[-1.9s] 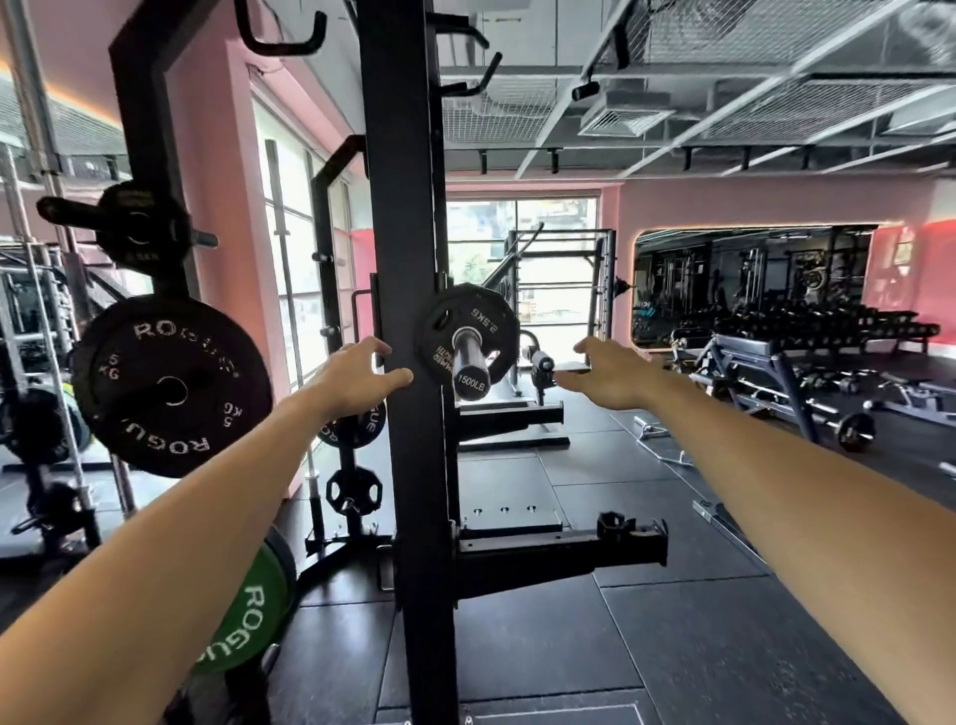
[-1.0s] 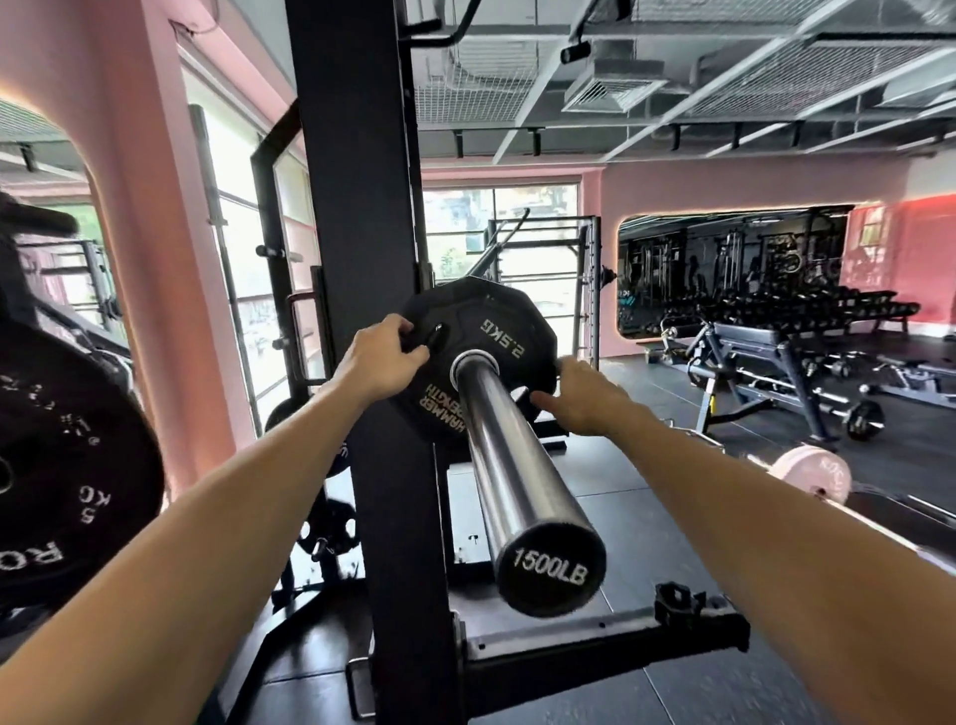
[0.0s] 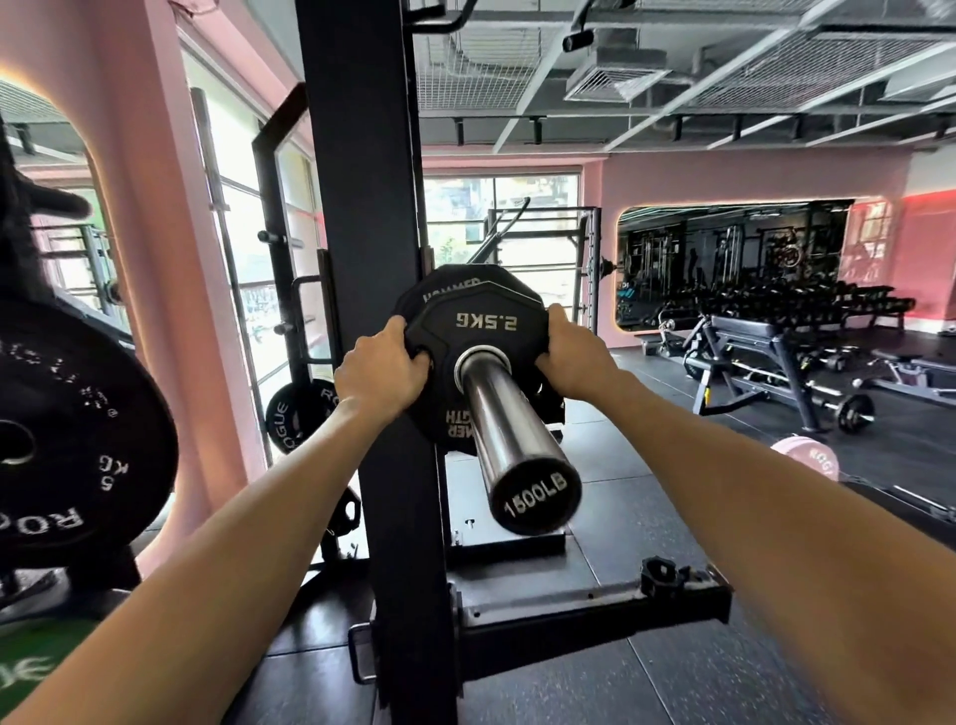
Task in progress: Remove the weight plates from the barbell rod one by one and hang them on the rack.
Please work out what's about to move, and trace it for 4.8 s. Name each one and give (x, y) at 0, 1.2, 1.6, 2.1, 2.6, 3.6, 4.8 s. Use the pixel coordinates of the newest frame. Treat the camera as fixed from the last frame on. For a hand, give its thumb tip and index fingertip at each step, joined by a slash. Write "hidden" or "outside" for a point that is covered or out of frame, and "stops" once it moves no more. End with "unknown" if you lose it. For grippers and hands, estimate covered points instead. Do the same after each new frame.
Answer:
black 2.5 kg Hammer Strength plate: (481, 368) outside hidden outside outside outside outside
right hand: (542, 357)/(548, 331) outside/(85, 543) unknown

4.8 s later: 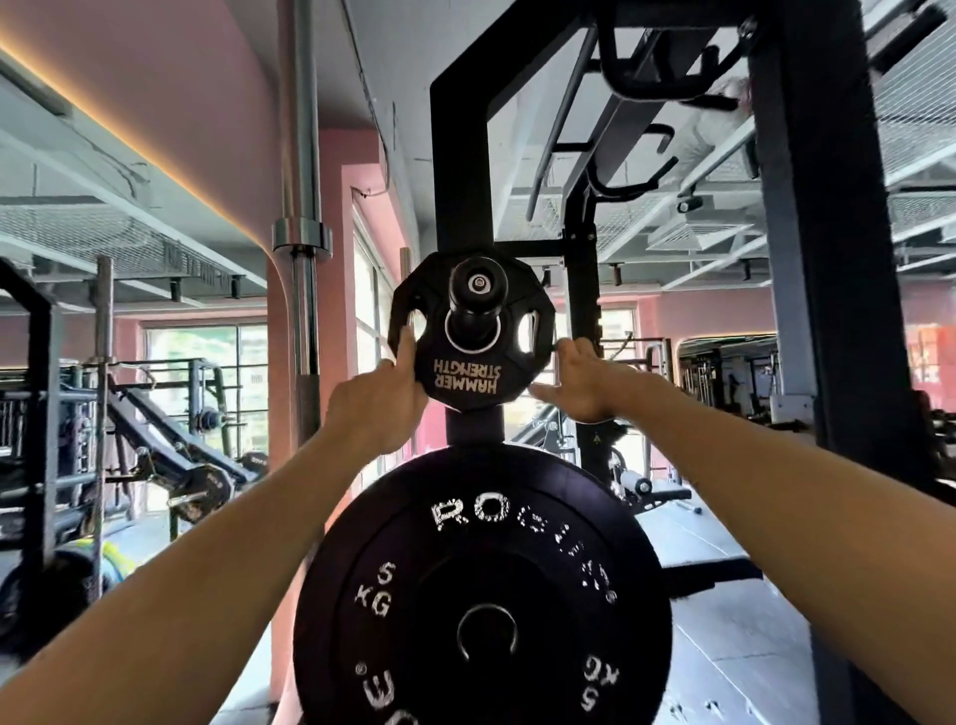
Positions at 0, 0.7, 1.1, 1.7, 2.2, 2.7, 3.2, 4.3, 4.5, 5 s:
left hand: (427, 390)/(409, 330) outside/(495, 622) unknown
right hand: (535, 386)/(557, 355) outside/(742, 568) unknown

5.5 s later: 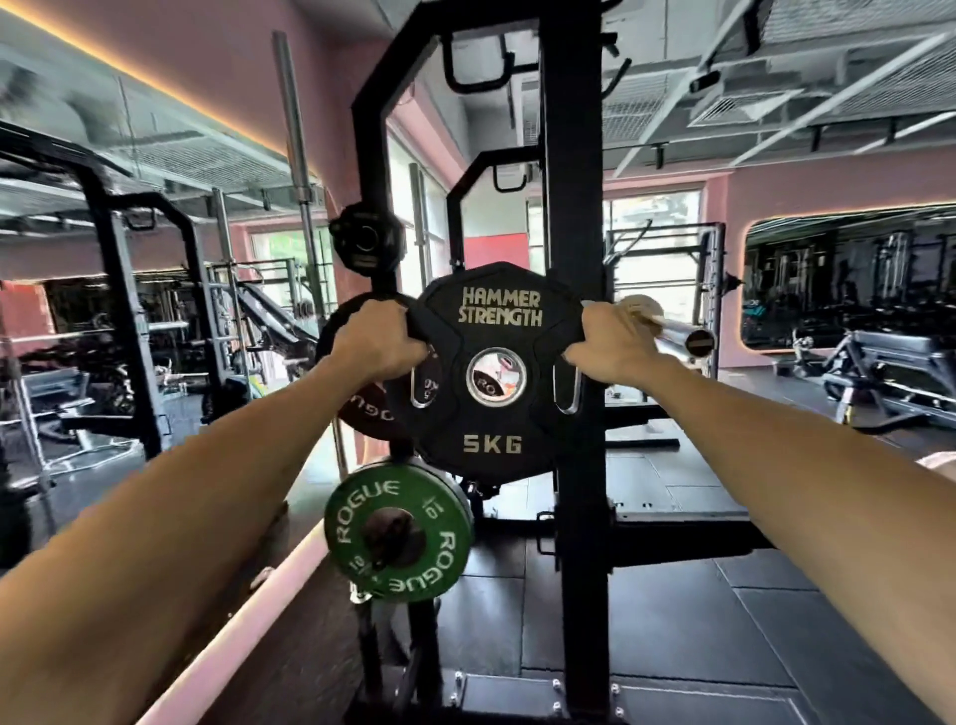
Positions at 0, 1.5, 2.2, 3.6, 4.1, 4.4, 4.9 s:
black 5 kg Hammer Strength plate: (496, 375) (336, 375) (376, 371) stops
left hand: (425, 346)/(407, 347) (301, 361)/(285, 362) (347, 361)/(337, 350) (320, 371)/(315, 360) (309, 396)/(302, 374) (357, 392)/(350, 365) (580, 380)/(548, 353)
right hand: (573, 351)/(578, 340) (374, 361)/(379, 355) (400, 359)/(414, 344) (368, 369)/(387, 341) (380, 392)/(405, 352) (450, 395)/(481, 348) (698, 387)/(722, 343)

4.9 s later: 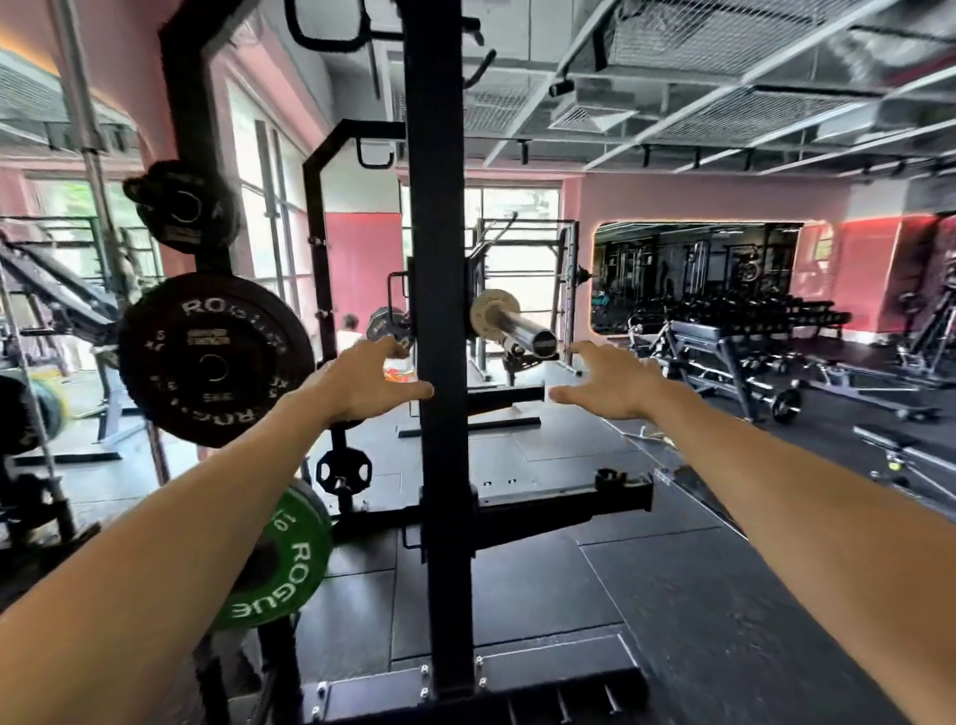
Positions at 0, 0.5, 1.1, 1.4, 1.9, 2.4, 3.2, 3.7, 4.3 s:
small white 0.5 kg Rogue plate: (494, 314) (494, 314) (494, 314) (494, 314) (503, 315) (529, 329) (429, 340) outside (52, 310)
left hand: (442, 387)/(410, 355) (494, 322)/(470, 317) (476, 312)/(464, 302) (477, 314)/(467, 304) (483, 312)/(480, 313) (498, 326)/(501, 327) (360, 339)/(362, 327) outside (16, 294)/(11, 290)
right hand: (552, 389)/(572, 345) (625, 320)/(625, 306) (550, 308)/(556, 305) (519, 311)/(526, 306) (521, 314)/(524, 313) (552, 324)/(556, 327) (453, 329)/(463, 335) (67, 342)/(86, 338) (101, 300)/(122, 305)

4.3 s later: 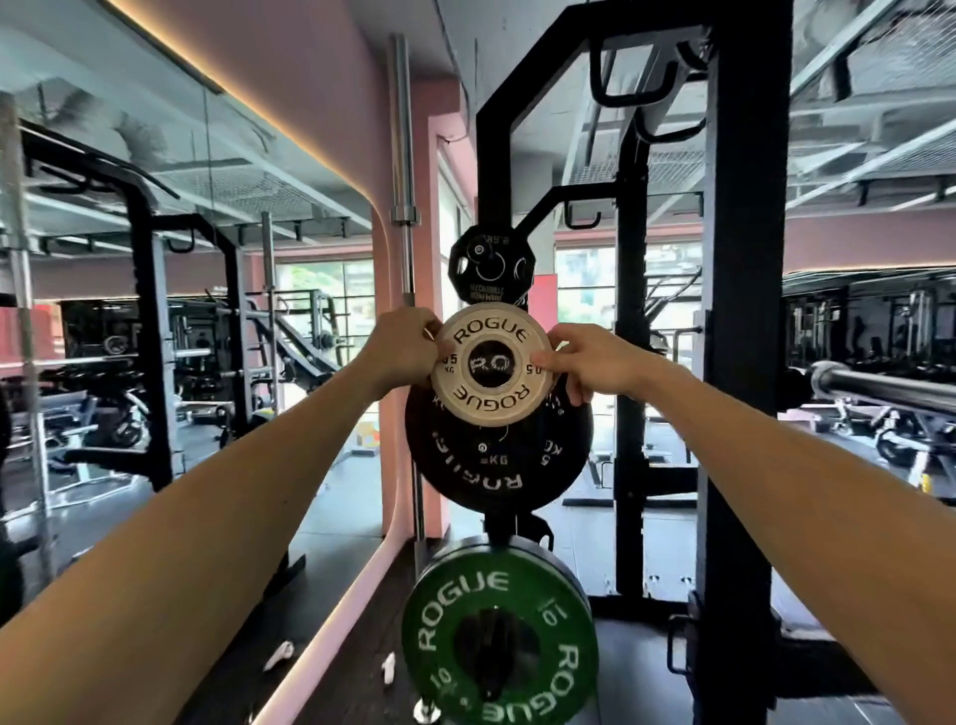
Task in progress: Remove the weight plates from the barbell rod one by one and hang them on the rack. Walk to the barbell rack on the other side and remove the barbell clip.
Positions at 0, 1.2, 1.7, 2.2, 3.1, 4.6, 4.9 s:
small white 0.5 kg Rogue plate: (491, 365) (483, 254) (489, 263) (483, 259) hidden hidden hidden
left hand: (452, 347)/(443, 344) (461, 247)/(458, 241) (469, 254)/(458, 251) (502, 309)/(491, 310) outside outside outside
right hand: (533, 355)/(541, 361) (505, 247)/(515, 251) (509, 258)/(523, 270) (532, 296)/(547, 296) outside unknown

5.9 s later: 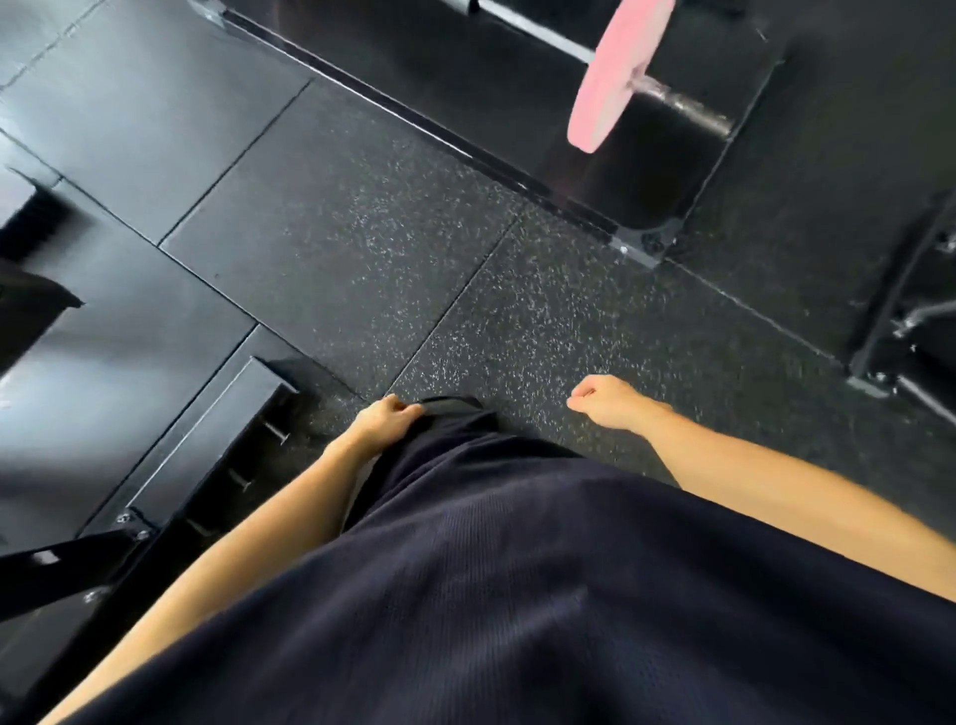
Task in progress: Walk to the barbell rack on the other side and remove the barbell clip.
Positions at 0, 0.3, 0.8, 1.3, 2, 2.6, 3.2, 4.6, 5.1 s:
left hand: (425, 402)/(411, 411) (411, 295)/(410, 307) (341, 106)/(339, 131) outside/(205, 13) outside outside outside outside outside
right hand: (567, 392)/(570, 392) (540, 258)/(548, 266) (434, 67)/(440, 73) outside outside outside outside outside outside

